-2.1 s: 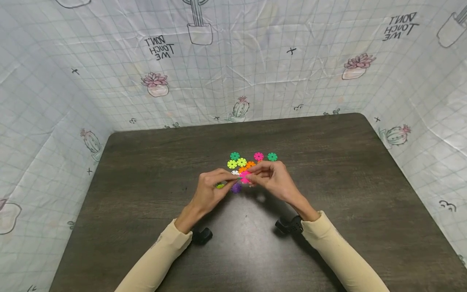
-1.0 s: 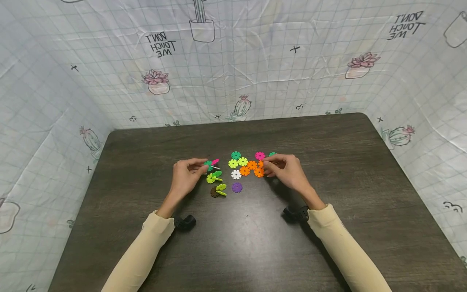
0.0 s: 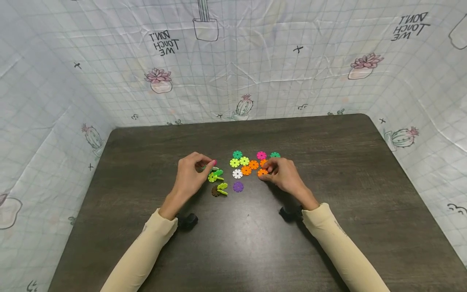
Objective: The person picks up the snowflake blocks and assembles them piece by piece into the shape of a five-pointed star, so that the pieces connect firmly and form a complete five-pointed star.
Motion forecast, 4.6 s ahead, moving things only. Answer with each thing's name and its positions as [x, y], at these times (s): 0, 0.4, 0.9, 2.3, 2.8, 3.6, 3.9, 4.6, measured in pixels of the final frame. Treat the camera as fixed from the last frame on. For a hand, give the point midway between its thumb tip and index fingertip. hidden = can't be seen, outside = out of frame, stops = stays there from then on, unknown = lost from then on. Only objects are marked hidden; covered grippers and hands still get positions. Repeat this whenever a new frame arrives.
purple snowflake block: [238, 187] [238, 187] [240, 187] [240, 181] [237, 176] [240, 179] stops
orange snowflake block: [263, 173] [269, 173] [274, 177] [268, 178] [259, 177] [253, 178] stops
left hand: [223, 164] [247, 186] [251, 189] [251, 182] [248, 176] [249, 180] stops
right hand: [269, 173] [276, 173] [282, 175] [276, 176] [269, 175] [263, 174] stops

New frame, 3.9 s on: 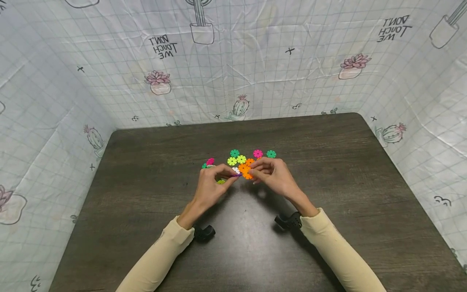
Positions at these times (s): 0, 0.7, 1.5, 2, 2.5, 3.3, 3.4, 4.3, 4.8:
orange snowflake block: [248, 174] [248, 175] [247, 179] [247, 181] [244, 176] [239, 174] [238, 173] [241, 173] [243, 174]
orange snowflake block: [261, 162] [261, 162] [261, 162] [261, 162] [261, 162] [265, 163] [265, 163] [247, 167] [245, 169]
right hand: [257, 171] [257, 173] [255, 176] [255, 178] [270, 160] [273, 161] [273, 161] [258, 166] [256, 167]

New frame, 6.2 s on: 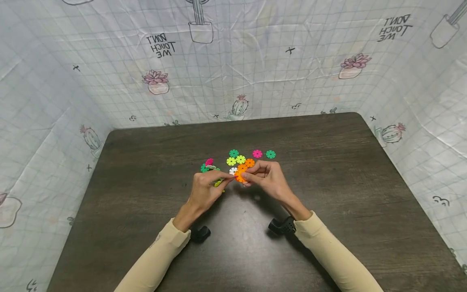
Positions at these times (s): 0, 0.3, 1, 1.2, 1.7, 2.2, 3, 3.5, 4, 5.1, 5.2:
purple snowflake block: [234, 177] [234, 178] [235, 175] [228, 169] [195, 160] [191, 168] stops
orange snowflake block: [240, 179] [240, 181] [241, 179] [235, 175] [203, 162] [199, 168] stops
orange snowflake block: [240, 175] [240, 177] [241, 175] [235, 170] [202, 157] [196, 163] stops
green snowflake block: [271, 154] [271, 154] [271, 154] [271, 154] [271, 154] [271, 154] [272, 155] [273, 159] [274, 161] [264, 163] [261, 163]
left hand: [241, 178] [241, 179] [242, 177] [236, 171] [205, 158] [201, 166] [226, 163] [242, 175] [241, 172] [243, 170] [244, 169]
right hand: [252, 176] [252, 177] [252, 173] [255, 167] [272, 157] [278, 153] [279, 155] [282, 158] [282, 160] [273, 160] [270, 160]

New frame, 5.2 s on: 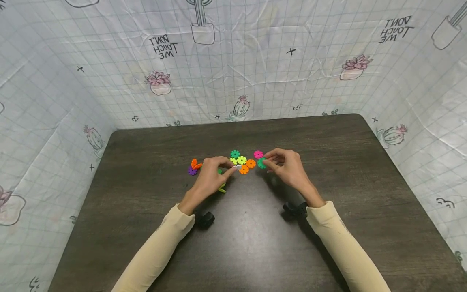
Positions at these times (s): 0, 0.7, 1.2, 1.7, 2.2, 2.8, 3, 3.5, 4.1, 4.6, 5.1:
white snowflake block: [236, 167] [238, 168] [239, 170] [239, 172] [239, 173] [238, 174] [238, 174] [237, 176] [237, 175] [237, 177] [235, 171]
green snowflake block: [262, 163] [250, 167] [247, 169] [247, 172] [246, 173] [245, 175] [244, 175] [244, 178] [241, 177] [242, 179] [239, 173]
right hand: [271, 161] [259, 165] [256, 166] [257, 169] [256, 171] [254, 172] [253, 172] [253, 175] [251, 173] [252, 175] [249, 168]

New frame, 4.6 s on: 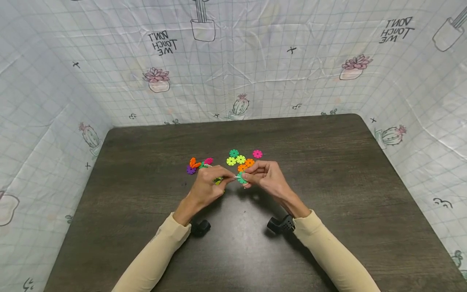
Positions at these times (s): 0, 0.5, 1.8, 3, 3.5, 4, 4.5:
white snowflake block: [236, 177] [235, 171] [227, 164] [233, 168] [235, 169] stops
green snowflake block: [242, 178] [239, 172] [233, 167] [239, 171] [240, 171] [242, 173] hidden
left hand: [243, 177] [240, 173] [235, 166] [241, 170] [242, 171] stops
right hand: [252, 175] [249, 168] [255, 167] [251, 162] [251, 164] [253, 165] [253, 167]

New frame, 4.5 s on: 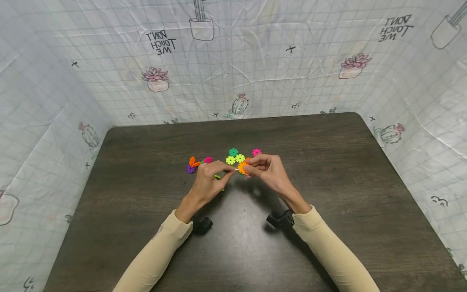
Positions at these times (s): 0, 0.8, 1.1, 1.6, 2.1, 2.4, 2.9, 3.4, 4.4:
white snowflake block: [236, 170] [237, 168] [236, 165] [210, 153] [206, 152] [206, 153] [210, 156] [217, 159] [224, 164]
green snowflake block: hidden hidden hidden [219, 154] [215, 155] [214, 158] [216, 162] [223, 166] [230, 171]
orange snowflake block: [243, 169] [242, 167] [242, 165] [217, 148] [213, 149] [214, 151] [218, 155] [225, 159] [233, 165]
left hand: [243, 172] [244, 171] [243, 168] [220, 151] [216, 151] [217, 152] [219, 153] [226, 156] [234, 161]
right hand: [252, 167] [251, 166] [251, 162] [261, 156] [259, 161] [256, 161] [262, 163] [256, 163] [251, 164]

